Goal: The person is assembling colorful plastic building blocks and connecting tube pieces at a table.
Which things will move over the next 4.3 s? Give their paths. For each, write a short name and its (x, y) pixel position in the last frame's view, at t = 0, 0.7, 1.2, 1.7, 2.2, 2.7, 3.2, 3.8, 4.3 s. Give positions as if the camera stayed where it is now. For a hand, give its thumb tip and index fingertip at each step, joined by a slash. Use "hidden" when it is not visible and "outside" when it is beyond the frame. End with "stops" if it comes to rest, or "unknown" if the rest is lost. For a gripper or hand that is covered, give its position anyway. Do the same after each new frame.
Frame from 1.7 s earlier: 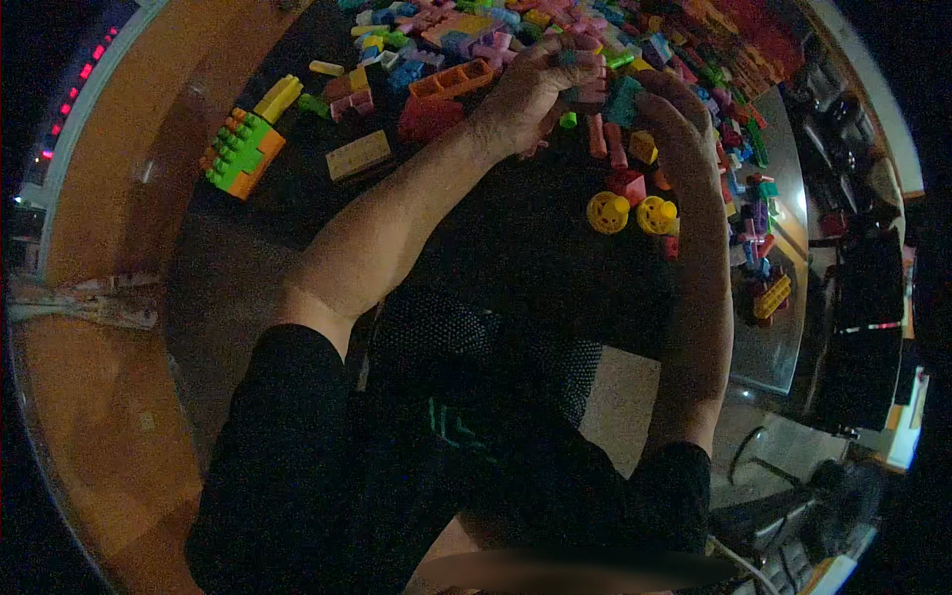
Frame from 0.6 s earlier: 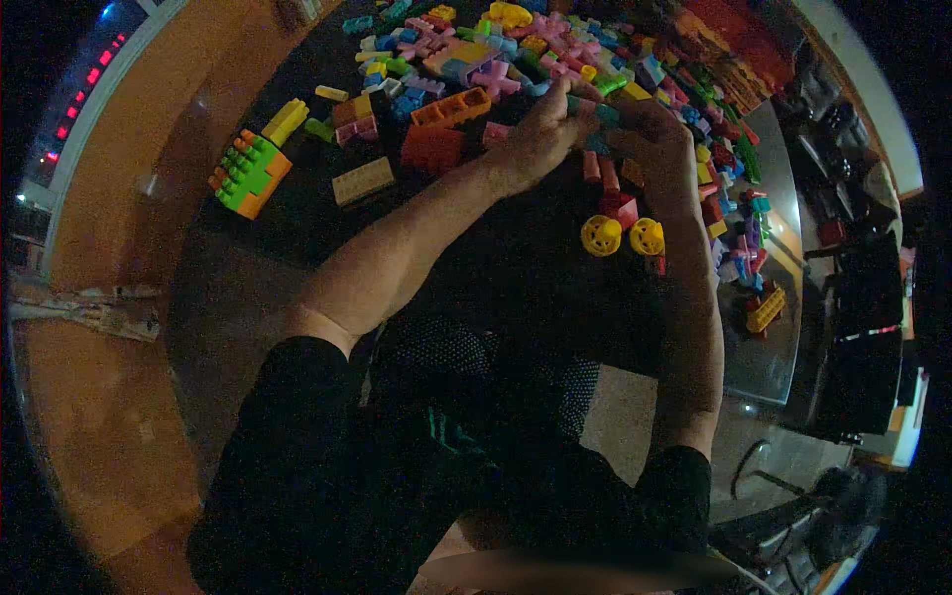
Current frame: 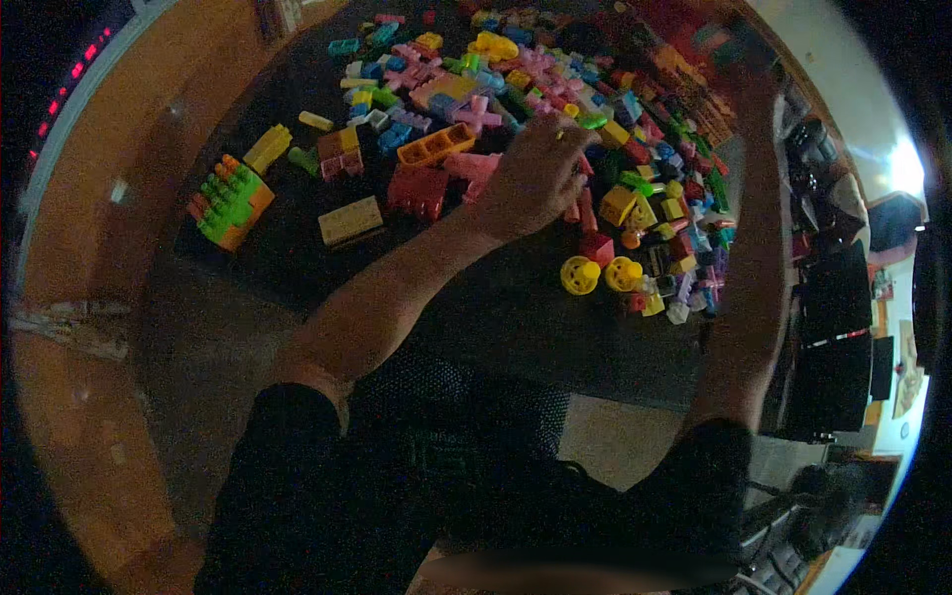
yellow block: hidden hidden (641, 137) (576, 163) (573, 160) (572, 130) (520, 98) (584, 169) (585, 162)
red block: hidden hidden hidden hidden (606, 176) (584, 209) stops
left hand: (580, 177)/(592, 138) (611, 234)/(622, 224) (599, 212)/(611, 187) (584, 156)/(576, 136) (578, 148)/(567, 134) (571, 116)/(572, 116) (513, 77)/(526, 79) (570, 145)/(585, 151) (585, 160)/(588, 148)
right hand: (700, 79)/(700, 56) (599, 114)/(592, 101) (639, 140)/(643, 126) (593, 180)/(600, 155) (588, 181)/(600, 152) (653, 186)/(657, 157) (689, 168)/(690, 148) (587, 179)/(592, 156) (661, 176)/(672, 149)

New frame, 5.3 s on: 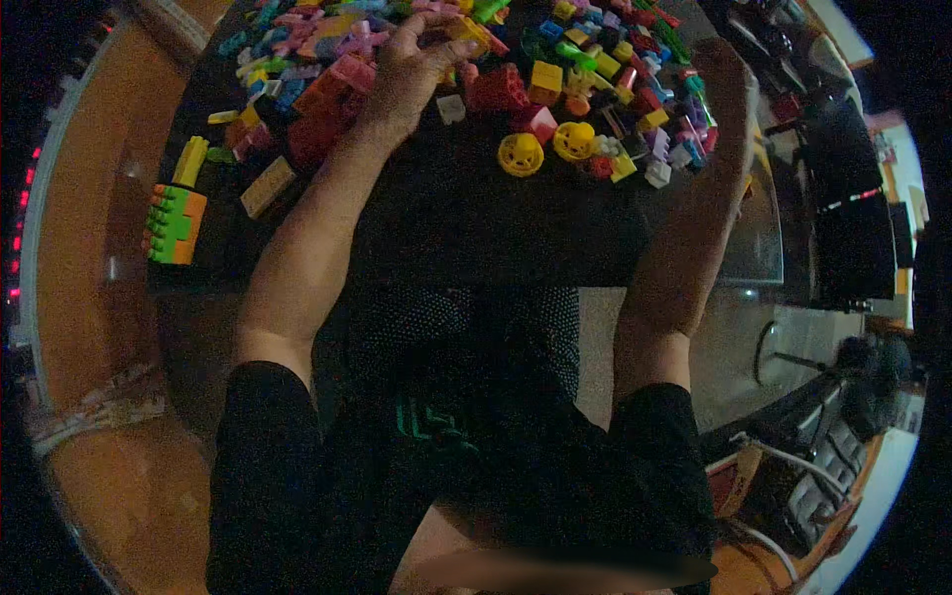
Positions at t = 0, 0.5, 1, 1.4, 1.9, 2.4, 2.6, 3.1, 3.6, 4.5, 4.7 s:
yellow block: (470, 36) (480, 43) (469, 36) (469, 53) (478, 60) (464, 65) (464, 65) hidden hidden hidden hidden
lavender studded block: (656, 143) (656, 143) (656, 143) (656, 143) (672, 152) (536, 110) (527, 108) (490, 72) (482, 75) (500, 65) (487, 66)
white block: (657, 173) (657, 173) (657, 173) (657, 173) (657, 173) hidden hidden hidden (531, 72) (491, 43) (500, 43)
left hand: (467, 46)/(458, 27) (493, 61)/(479, 25) (483, 49)/(472, 18) (483, 67)/(473, 21) (500, 61)/(502, 17) (564, 126)/(568, 76) (554, 118)/(558, 78) (529, 83)/(521, 56) (537, 90)/(526, 51) (503, 52)/(488, 15) (516, 67)/(503, 31)
right hand: (690, 58)/(688, 43) (679, 142)/(689, 131) (677, 129)/(682, 121) (707, 175)/(714, 154) (675, 152)/(684, 126) (571, 116)/(570, 85) (617, 127)/(618, 101) (619, 142)/(613, 119) (540, 76)/(542, 55) (688, 131)/(706, 128) (682, 121)/(701, 122)

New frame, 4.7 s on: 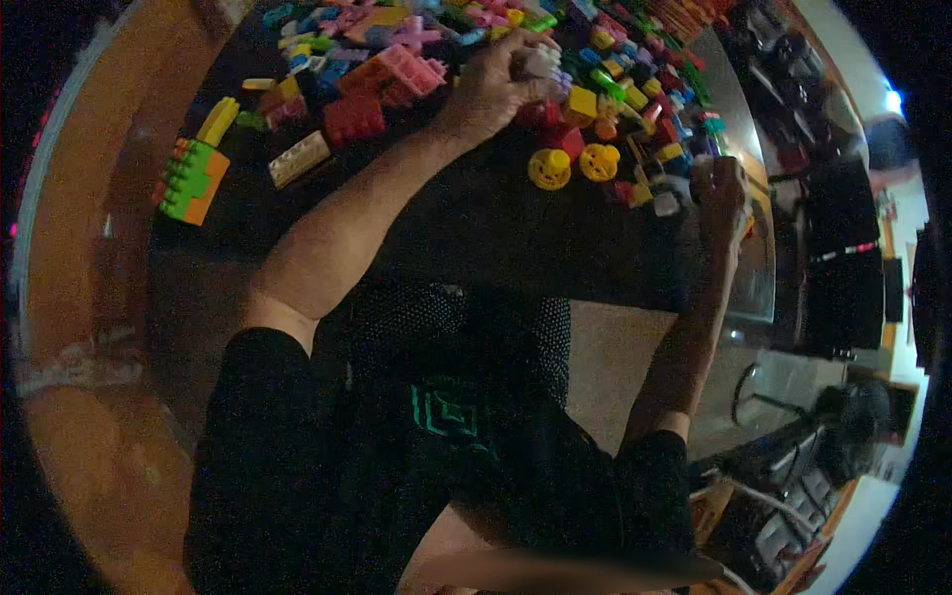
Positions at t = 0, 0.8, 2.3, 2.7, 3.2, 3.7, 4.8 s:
lavender studded block: (547, 82) (551, 88) (537, 92) (536, 85) (534, 77) (532, 69) (509, 74)
white block: (541, 61) (561, 79) (553, 82) (544, 88) (552, 87) (541, 62) (529, 68)
small blue block: hidden hidden (590, 88) (573, 95) (580, 97) (610, 73) (594, 88)
left hand: (558, 87)/(550, 51) (570, 111)/(572, 57) (576, 125)/(567, 75) (570, 127)/(564, 83) (573, 122)/(569, 83) (572, 96)/(563, 69) (505, 34)/(525, 37)
right hand: (696, 159)/(713, 161) (578, 103)/(585, 83) (593, 96)/(595, 78) (576, 107)/(576, 88) (579, 109)/(580, 90) (624, 79)/(622, 61) (607, 85)/(595, 76)

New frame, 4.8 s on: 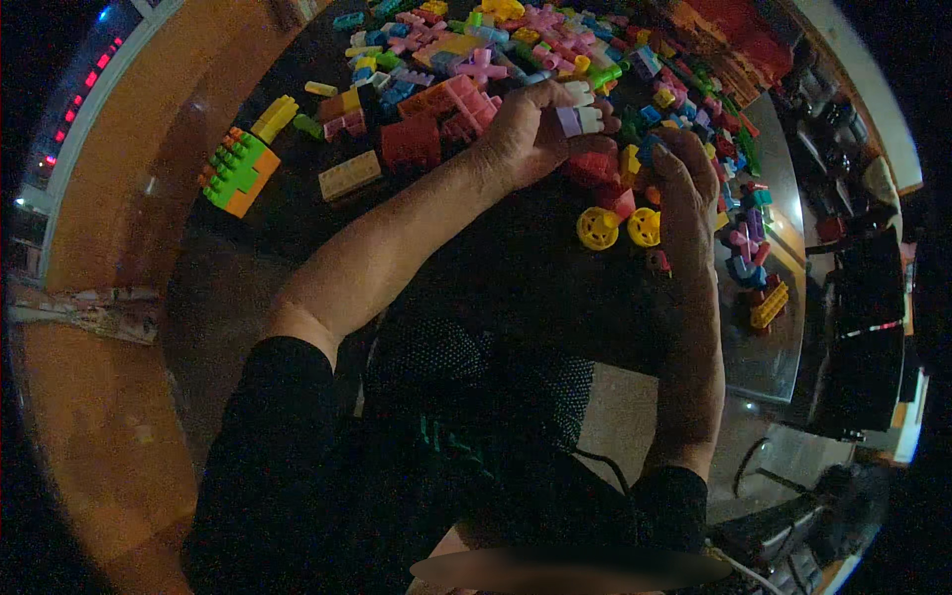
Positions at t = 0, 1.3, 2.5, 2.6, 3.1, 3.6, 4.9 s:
lavender studded block: (568, 122) (582, 150) (582, 158) (584, 156) (579, 151) hidden hidden
white block: (589, 119) (600, 146) (596, 154) (596, 152) (597, 158) hidden hidden
small blue block: (650, 147) hidden (611, 159) (612, 156) hidden hidden hidden
left hand: (568, 81)/(588, 86) (599, 104)/(618, 125) (595, 115)/(608, 125) (595, 115)/(608, 123) (594, 96)/(601, 98) (620, 164)/(617, 105) (625, 135)/(620, 103)
right hand: (663, 147)/(652, 135) (615, 153)/(599, 142) (612, 158)/(615, 142) (608, 162)/(615, 145) (608, 152)/(617, 129) (777, 41)/(779, 29) (621, 139)/(609, 104)

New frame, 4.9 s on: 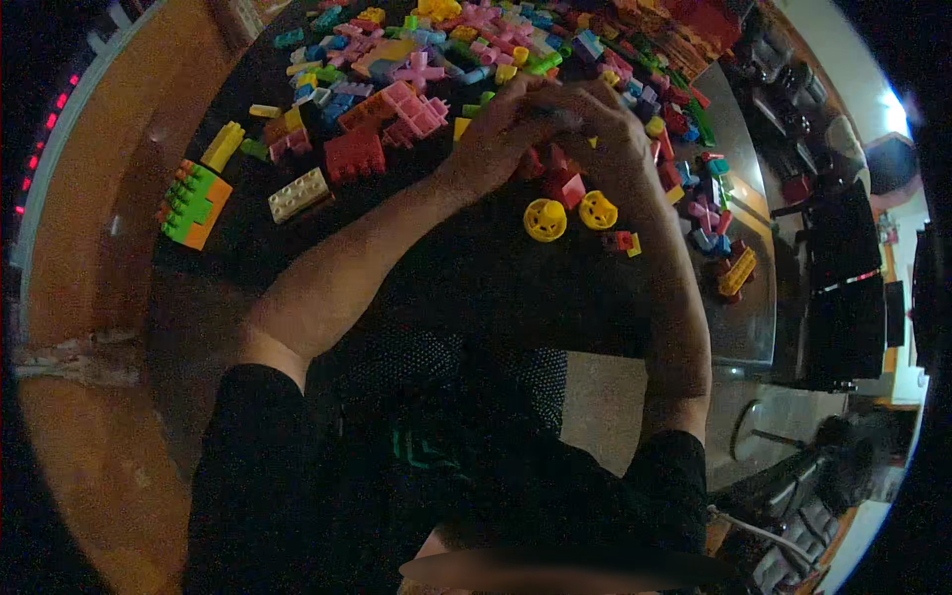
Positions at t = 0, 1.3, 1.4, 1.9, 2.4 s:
blue square block: (562, 118) (548, 115) (550, 110) (535, 105) (557, 127)
small yellow block: hidden (572, 103) (573, 103) (557, 125) hidden
left hand: (564, 122)/(558, 90) (561, 134)/(560, 97) (561, 132)/(558, 93) (541, 124)/(534, 91) (566, 154)/(557, 103)
right hand: (562, 126)/(546, 92) (582, 106)/(576, 95) (579, 108)/(574, 96) (570, 115)/(562, 103) (560, 128)/(557, 107)

